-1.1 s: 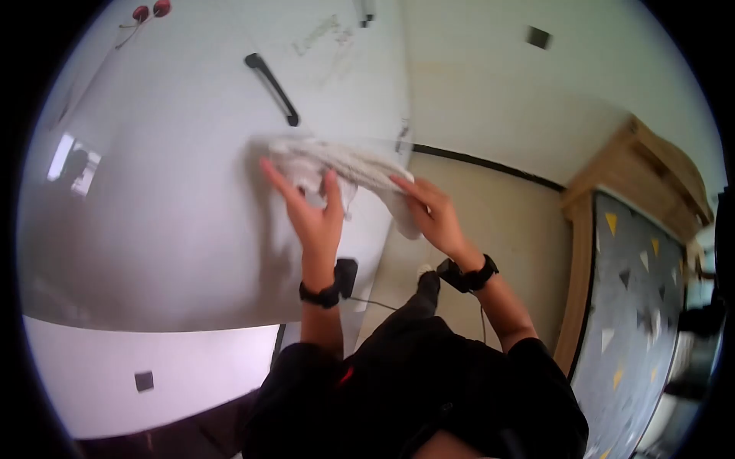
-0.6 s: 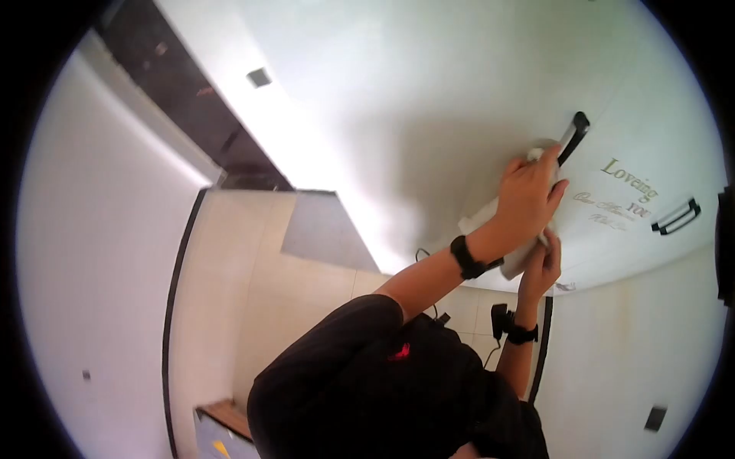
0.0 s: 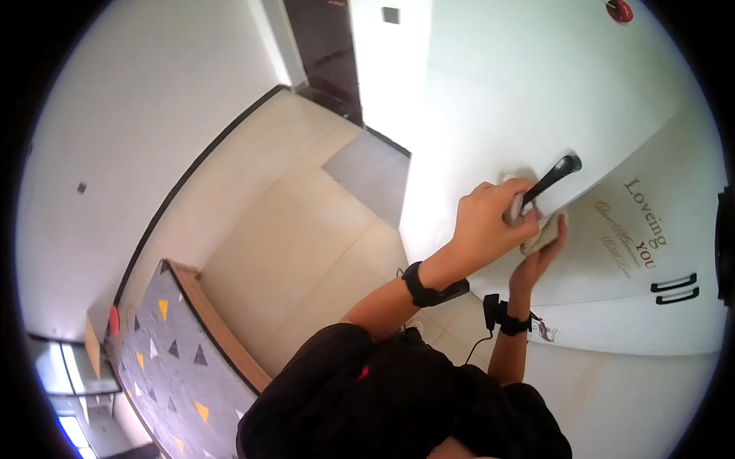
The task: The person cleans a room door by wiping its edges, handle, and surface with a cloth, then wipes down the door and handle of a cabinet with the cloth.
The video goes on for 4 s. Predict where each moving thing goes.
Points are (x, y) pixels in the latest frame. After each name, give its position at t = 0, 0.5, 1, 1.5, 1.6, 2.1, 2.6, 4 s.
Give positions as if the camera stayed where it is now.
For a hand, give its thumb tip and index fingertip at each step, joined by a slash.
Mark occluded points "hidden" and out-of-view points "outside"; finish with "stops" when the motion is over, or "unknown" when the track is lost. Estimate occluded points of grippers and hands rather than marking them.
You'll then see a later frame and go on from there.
white cloth: (531, 224) (299, 196) (297, 210) (294, 185) (315, 184) (333, 195) (325, 147) (351, 238)
white cabinet door with black handle: (523, 132) (368, 109) (356, 127) (350, 113) (365, 119) (380, 97) (363, 67) (373, 83)
left hand: (523, 214)/(522, 182) (332, 164)/(315, 126) (338, 192)/(316, 160) (329, 172)/(294, 138) (330, 178)/(301, 146) (325, 194)/(300, 169) (318, 166)/(269, 139) (342, 237)/(332, 225)
right hand: (532, 234)/(554, 214) (328, 209)/(363, 182) (305, 204)/(332, 177) (305, 187)/(320, 160) (317, 194)/(331, 170) (336, 205)/(341, 184) (333, 174)/(353, 144) (358, 249)/(354, 229)

